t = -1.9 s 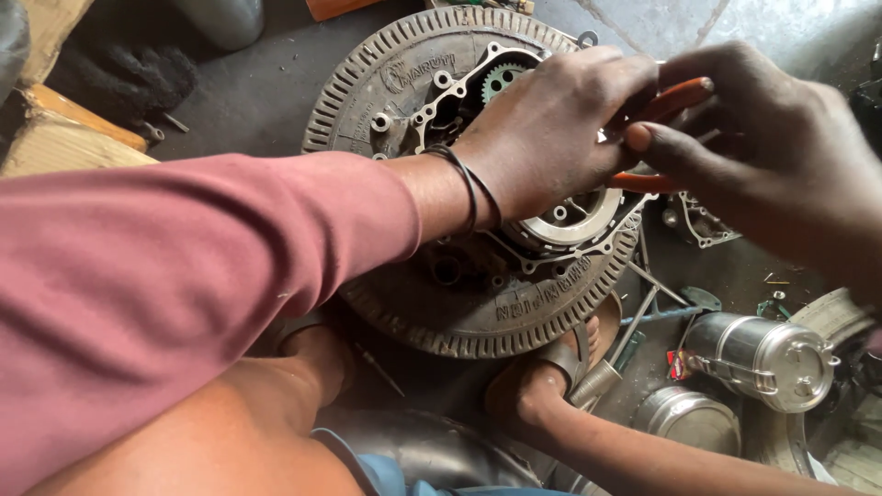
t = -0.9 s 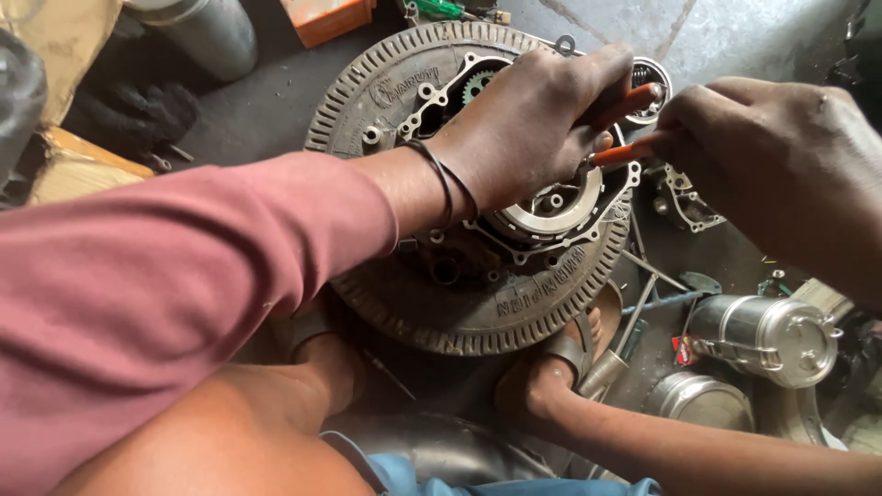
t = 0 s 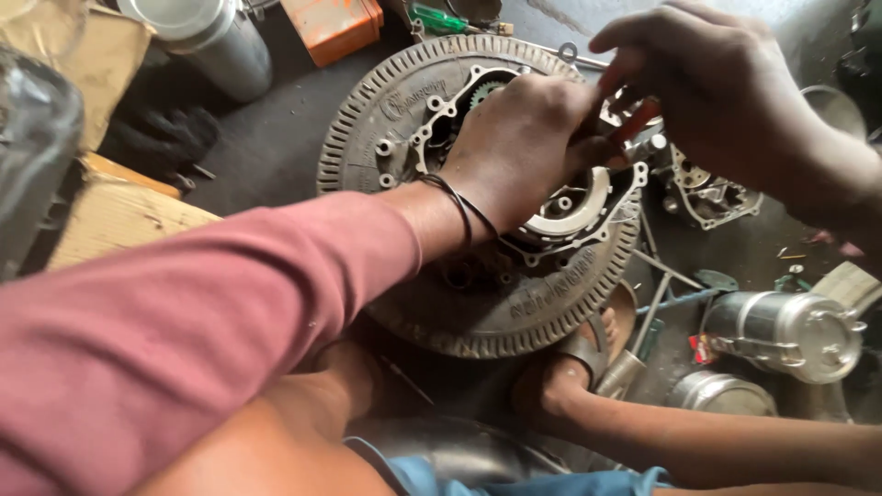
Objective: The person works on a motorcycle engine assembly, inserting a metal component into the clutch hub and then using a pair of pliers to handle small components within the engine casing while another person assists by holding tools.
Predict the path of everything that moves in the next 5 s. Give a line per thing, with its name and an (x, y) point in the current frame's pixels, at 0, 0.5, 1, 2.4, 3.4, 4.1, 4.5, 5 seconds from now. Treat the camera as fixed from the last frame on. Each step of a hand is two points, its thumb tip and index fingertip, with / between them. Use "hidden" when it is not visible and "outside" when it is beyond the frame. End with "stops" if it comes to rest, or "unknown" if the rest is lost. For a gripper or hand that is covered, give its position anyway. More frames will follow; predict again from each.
orange-handled pliers: (613, 121) (608, 115) (585, 138) (570, 141) (557, 322) (539, 344) (531, 356) (543, 370)
left hand: (640, 145)/(592, 120) (607, 163)/(611, 72) (616, 161)/(587, 100) (575, 181)/(577, 131) (545, 199)/(567, 181) (509, 239)/(524, 230) (483, 285)/(493, 274) (454, 293)/(465, 284)
right hand: (617, 72)/(608, 43) (605, 124)/(619, 83) (586, 146)/(566, 121) (573, 179)/(514, 72) (613, 182)/(597, 166) (497, 315)/(483, 308) (565, 351)/(547, 328) (584, 363)/(575, 337)

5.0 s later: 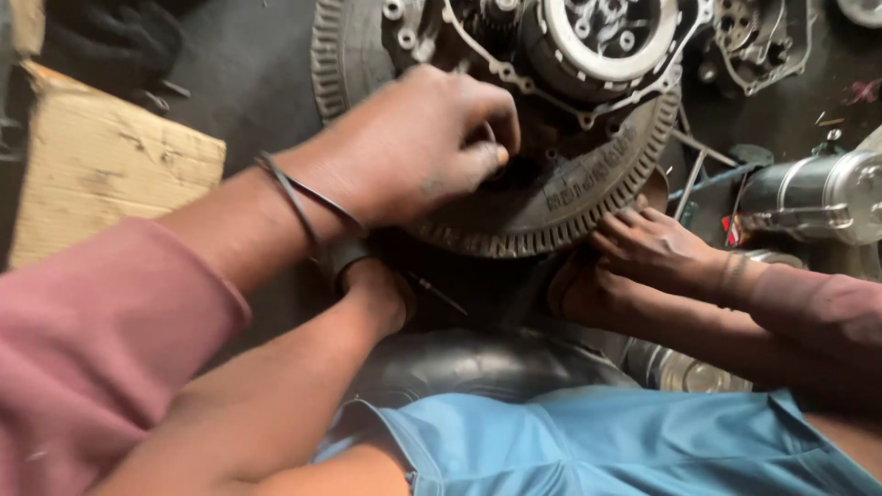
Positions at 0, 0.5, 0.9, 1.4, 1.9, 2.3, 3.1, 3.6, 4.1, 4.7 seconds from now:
orange-handled pliers: (586, 256) (606, 268) (624, 280) outside outside outside outside outside outside outside
left hand: (495, 156)/(506, 148) (489, 176)/(496, 163) (557, 198)/(556, 165) outside outside outside (652, 10)/outside (664, 3)/outside outside outside
right hand: (612, 263)/(602, 236) (597, 288)/(575, 261) (638, 265)/(604, 242) (757, 42)/outside outside outside outside outside outside outside

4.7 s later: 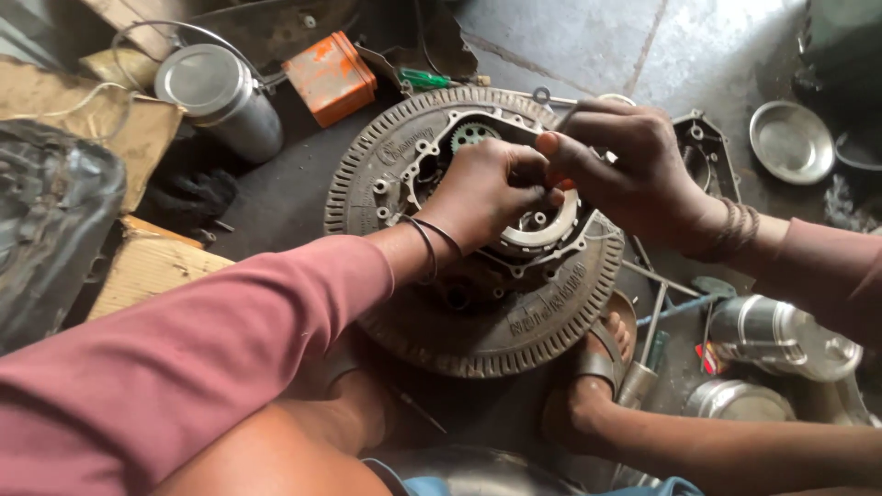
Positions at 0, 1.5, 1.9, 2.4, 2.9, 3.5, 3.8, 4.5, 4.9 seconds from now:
orange-handled pliers: (555, 168) hidden (584, 142) (555, 140) (567, 162) (579, 166) (582, 160) stops
left hand: (554, 198)/(552, 185) (554, 197)/(565, 178) (564, 204)/(598, 159) (570, 174)/(567, 154) (580, 188)/(593, 160) (569, 206)/(607, 98) (565, 181)/(608, 91) (573, 174)/(578, 126) (580, 180)/(566, 129)
right hand: (550, 148)/(558, 166) (558, 143)/(570, 83) (568, 154)/(581, 112) (593, 155)/(582, 106) (577, 183)/(559, 112) (567, 211)/(583, 131) (563, 205)/(578, 126) (580, 195)/(558, 124) (580, 195)/(556, 118)

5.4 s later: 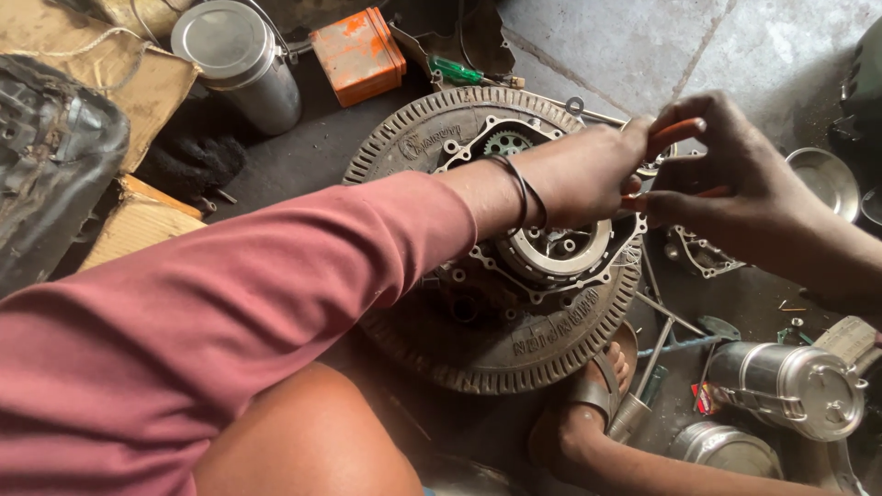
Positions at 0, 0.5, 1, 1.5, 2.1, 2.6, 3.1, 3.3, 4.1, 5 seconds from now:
orange-handled pliers: (650, 168) (646, 170) (618, 183) (600, 187) (613, 167) (614, 169) (614, 170) (611, 177) (607, 179) (620, 156)
left hand: (642, 198)/(638, 134) (629, 204)/(646, 138) (606, 217)/(618, 184) (616, 203)/(597, 186) (618, 186)/(612, 164) (595, 196)/(589, 173) (604, 202)/(619, 155) (613, 211)/(622, 153) (602, 210)/(601, 192) (603, 186)/(601, 154)
right hand: (645, 200)/(655, 127) (627, 202)/(649, 138) (610, 223)/(625, 148) (625, 221)/(586, 177) (605, 131)/(599, 124) (581, 143)/(569, 84) (621, 146)/(617, 81) (615, 164)/(638, 97) (630, 222)/(585, 178) (656, 97)/(632, 113)

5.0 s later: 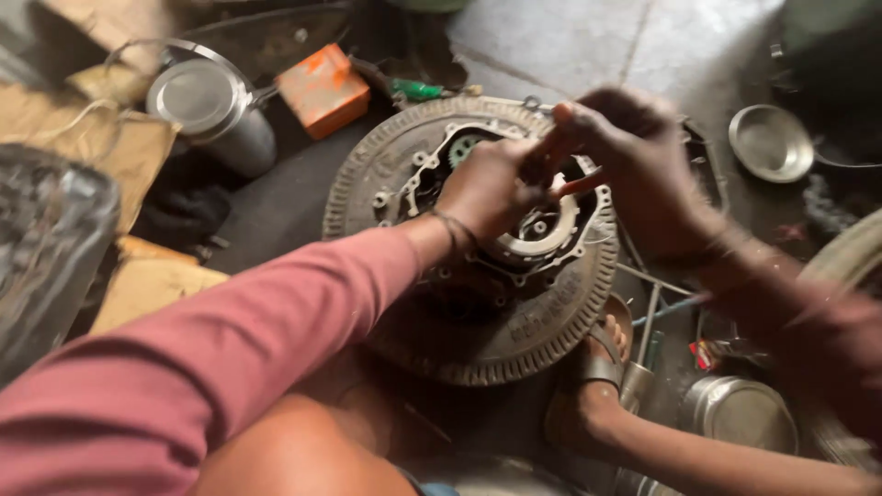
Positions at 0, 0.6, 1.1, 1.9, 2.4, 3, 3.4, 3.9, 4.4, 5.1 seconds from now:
orange-handled pliers: (558, 168) (562, 196) (550, 189) (565, 155) (554, 195) (545, 172) (540, 161) (534, 144) hidden hidden
left hand: (552, 196)/(546, 170) (555, 211)/(546, 179) (548, 215)/(551, 194) (511, 181)/(504, 156) (534, 235)/(556, 152) (603, 217)/(630, 151) (660, 167)/(614, 163) (608, 105)/(600, 120) (589, 96)/(572, 98) (618, 126)/(588, 109)
right hand: (569, 116)/(556, 131) (554, 142)/(548, 171) (594, 67)/(538, 107) (554, 164)/(545, 114) (551, 212)/(534, 211) (554, 180)/(554, 151) (561, 143)/(548, 126) (585, 140)/(546, 152) (549, 156)/(532, 144) (534, 201)/(541, 203)

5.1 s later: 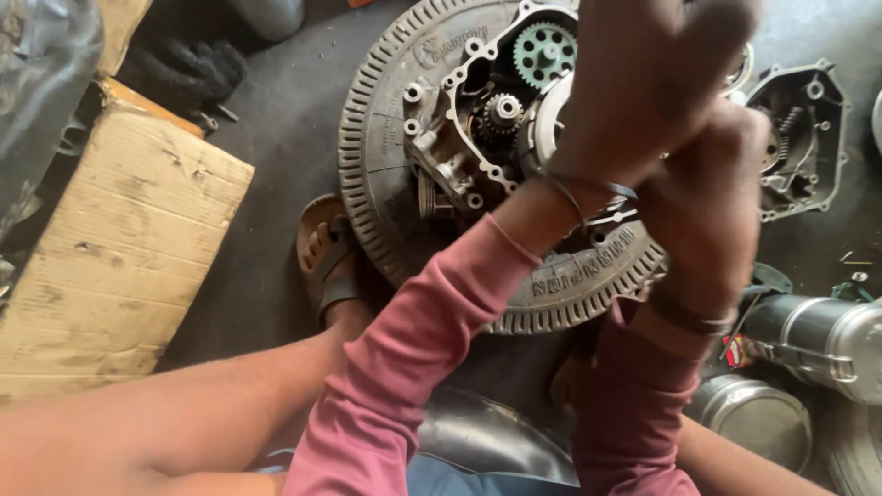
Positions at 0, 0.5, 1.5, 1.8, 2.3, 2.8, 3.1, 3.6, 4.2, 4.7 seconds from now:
orange-handled pliers: hidden hidden (647, 146) (696, 140) (757, 72) (737, 53) (720, 37) (642, 88) (648, 88) (624, 78)
left hand: (782, 30)/outside (815, 59)/outside (707, 35)/(687, 68) (685, 53)/(712, 53) (725, 79)/(728, 36) (711, 116)/(734, 58) (697, 115)/(701, 63) (653, 33)/outside (702, 30)/(693, 47) (682, 32)/outside
right hand: (617, 129)/(627, 134) (631, 150)/(636, 140) (777, 118)/(703, 175) (840, 91)/(757, 101) (845, 13)/(775, 48) outside (730, 26)/(716, 29) (712, 19)/(685, 11) (731, 23)/outside (743, 7)/outside

